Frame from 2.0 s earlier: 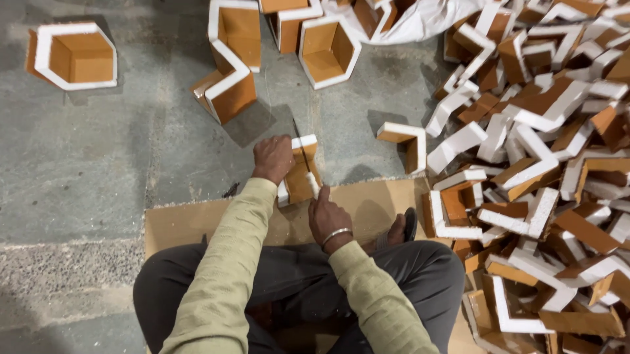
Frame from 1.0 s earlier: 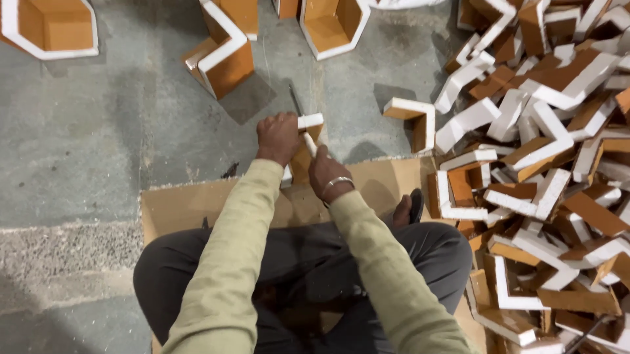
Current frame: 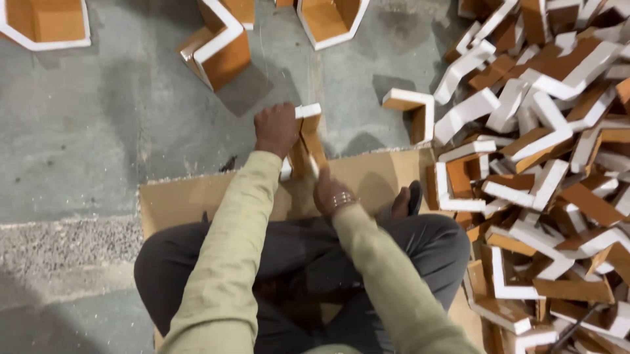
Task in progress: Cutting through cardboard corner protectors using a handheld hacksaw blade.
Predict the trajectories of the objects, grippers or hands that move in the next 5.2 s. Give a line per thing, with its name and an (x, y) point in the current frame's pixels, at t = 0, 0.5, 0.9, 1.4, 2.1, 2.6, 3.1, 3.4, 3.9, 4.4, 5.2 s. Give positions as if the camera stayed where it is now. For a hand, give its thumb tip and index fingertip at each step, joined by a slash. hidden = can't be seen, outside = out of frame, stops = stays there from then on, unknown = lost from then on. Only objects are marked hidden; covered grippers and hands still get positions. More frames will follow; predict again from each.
hacksaw blade with white taped handle: (308, 152) (309, 163) (307, 163) (308, 151) (309, 165) (315, 161) (312, 157) (314, 160) (303, 143) (302, 145) (313, 164)
brown cardboard and foam corner protector: (301, 143) (298, 145) (295, 142) (289, 130) (290, 130) (299, 136) (292, 142) (290, 136) (289, 140) (289, 136) (296, 135)
left hand: (288, 128)/(290, 123) (286, 127)/(284, 117) (285, 128)/(278, 115) (282, 120)/(273, 106) (283, 121)/(273, 105) (304, 106)/(293, 98) (298, 159)/(295, 148) (294, 150)/(292, 144) (293, 147)/(291, 146) (295, 149)/(292, 145) (299, 150)/(298, 142)
right hand: (318, 186)/(325, 180) (324, 197)/(331, 193) (319, 198)/(329, 194) (317, 189)/(329, 185) (321, 206)/(332, 200) (325, 198)/(336, 193) (321, 192)/(331, 185) (326, 200)/(335, 192) (315, 179)/(323, 174) (316, 178)/(322, 170) (323, 192)/(330, 176)

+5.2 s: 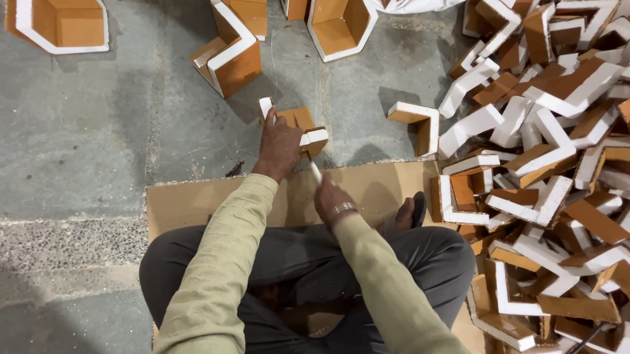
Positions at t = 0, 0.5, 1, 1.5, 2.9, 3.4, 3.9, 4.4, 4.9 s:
hacksaw blade with white taped handle: (311, 160) (309, 170) (316, 179) (318, 184) (322, 174) (323, 164) (340, 159) (323, 184) (328, 186)
brown cardboard and foam corner protector: (295, 130) (297, 156) (298, 149) (300, 143) (300, 135) (303, 136) (310, 138) (395, 93) (324, 134)
left hand: (297, 146)/(297, 138) (316, 166)/(295, 142) (333, 145)/(306, 133) (332, 136)/(307, 123) (322, 106)/(295, 108) (322, 106)/(296, 113) (325, 102)/(299, 114) (423, 75)/(404, 46) (351, 110)/(328, 108)
right hand: (320, 188)/(327, 173) (312, 180)/(319, 177) (326, 212)/(333, 208) (328, 217)/(335, 212) (338, 203)/(342, 198) (343, 187)/(343, 169) (363, 178)/(358, 165) (351, 204)/(345, 195) (353, 205)/(349, 194)

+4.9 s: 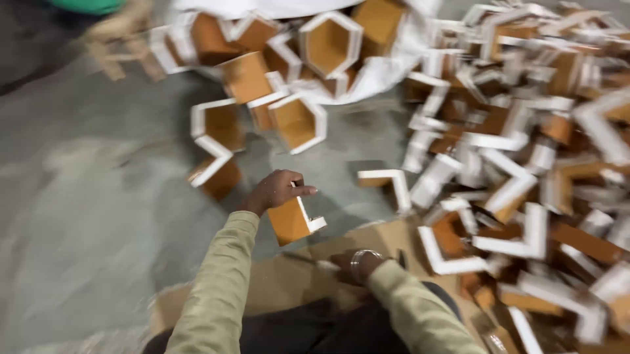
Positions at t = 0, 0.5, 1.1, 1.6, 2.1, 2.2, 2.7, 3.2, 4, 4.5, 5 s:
hacksaw blade with white taped handle: (313, 262) (314, 263) (311, 255) (333, 199) (317, 205) (307, 211) (290, 227) (291, 226) (284, 216) (284, 213) (293, 221)
brown cardboard and foam corner protector: (293, 216) (131, 191) (76, 152) (76, 152) (76, 152) (76, 152) (76, 152) (76, 152) (76, 152) hidden hidden
brown cardboard and foam corner protector: (216, 170) (216, 170) (205, 173) (280, 226) (286, 240) (281, 238) (280, 235) (279, 234) (282, 237) (282, 235) (285, 232)
left hand: (312, 191)/(296, 193) (157, 198)/(129, 194) (223, 183)/(211, 178) (310, 249)/(300, 227) (276, 228)/(267, 204) (272, 229)/(260, 208) (269, 226)/(250, 209) (269, 225)/(249, 209) (269, 219)/(270, 215) (271, 219)/(272, 215) (275, 218)/(275, 214)
right hand: (339, 277)/(336, 266) (338, 277)/(341, 271) (335, 270)/(337, 261) (344, 229)/(357, 222) (328, 236)/(340, 230) (318, 242)/(329, 236) (297, 258)/(309, 248) (298, 258)/(309, 250) (293, 244)/(303, 238) (295, 240)/(303, 231) (302, 249)/(310, 238)

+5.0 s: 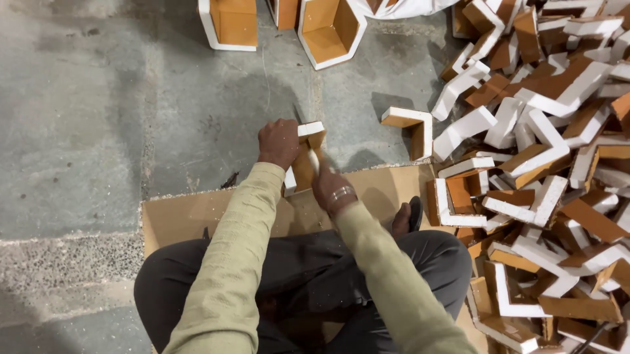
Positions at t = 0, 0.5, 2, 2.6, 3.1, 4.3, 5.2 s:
hacksaw blade with white taped handle: (310, 148) (315, 166) (311, 171) (309, 163) (308, 151) (310, 163) (301, 142)
brown cardboard and foam corner protector: (303, 157) (305, 160) (300, 156) (295, 133) (293, 132) (292, 145) (286, 142)
left hand: (292, 142)/(293, 137) (296, 143)/(294, 137) (286, 150)/(268, 121) (273, 113)/(261, 103) (269, 109)/(261, 100) (300, 164)/(292, 155) (296, 154)/(290, 153)
right hand: (316, 178)/(324, 169) (321, 189)/(328, 184) (321, 196)/(328, 190) (317, 195)/(325, 192) (312, 180)/(323, 176) (320, 195)/(329, 190) (310, 174)/(318, 160)

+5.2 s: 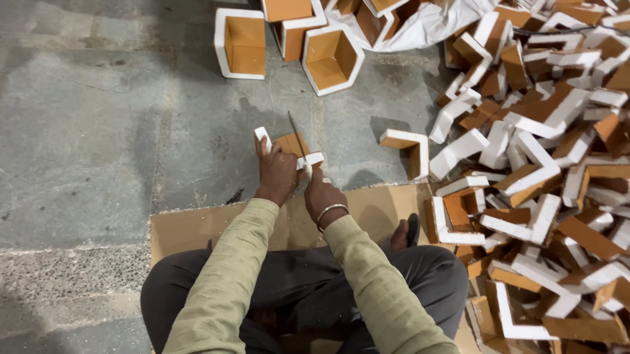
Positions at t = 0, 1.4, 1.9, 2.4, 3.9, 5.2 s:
hacksaw blade with white taped handle: (304, 155) (310, 180) (313, 184) (321, 209) (322, 218) (323, 222)
brown cardboard and foam corner protector: (290, 154) (296, 151) (302, 175) (303, 173) (298, 159) (9, 41)
left hand: (299, 166)/(293, 165) (301, 167)/(298, 163) (322, 184)/(302, 168) (338, 170)/(310, 159) (325, 139)/(302, 137) (211, 121)/(166, 109)
right hand: (312, 185)/(320, 173) (319, 204)/(322, 198) (317, 195)/(323, 196) (329, 232)/(334, 225) (341, 238)/(345, 234) (340, 249)/(343, 240)

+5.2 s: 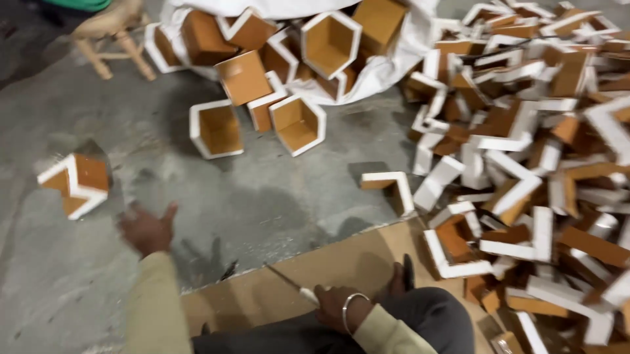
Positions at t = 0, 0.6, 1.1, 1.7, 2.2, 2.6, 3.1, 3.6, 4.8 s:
hacksaw blade with white taped handle: (295, 285) (353, 210) (341, 209) (316, 214) (317, 216) (313, 217) (284, 232) (271, 239) (266, 231)
brown cardboard and foam corner protector: (297, 124) (289, 120) (248, 150) (258, 213) (258, 222) (251, 255) (264, 239) (265, 239) (271, 240)
left hand: (178, 204)/(133, 203) (324, 133)/(321, 102) (265, 160)/(263, 158) (274, 237)/(273, 222) (235, 220)/(213, 199) (254, 239)/(254, 210) (245, 237)/(237, 224) (246, 236)/(240, 223) (253, 231)/(245, 221)
right hand: (317, 312)/(321, 300) (331, 247)/(335, 240) (324, 243)/(327, 240) (315, 254)/(316, 250) (316, 256)/(318, 247) (314, 259)/(316, 250) (294, 265)/(305, 257) (281, 271)/(293, 260) (278, 259)/(283, 245)

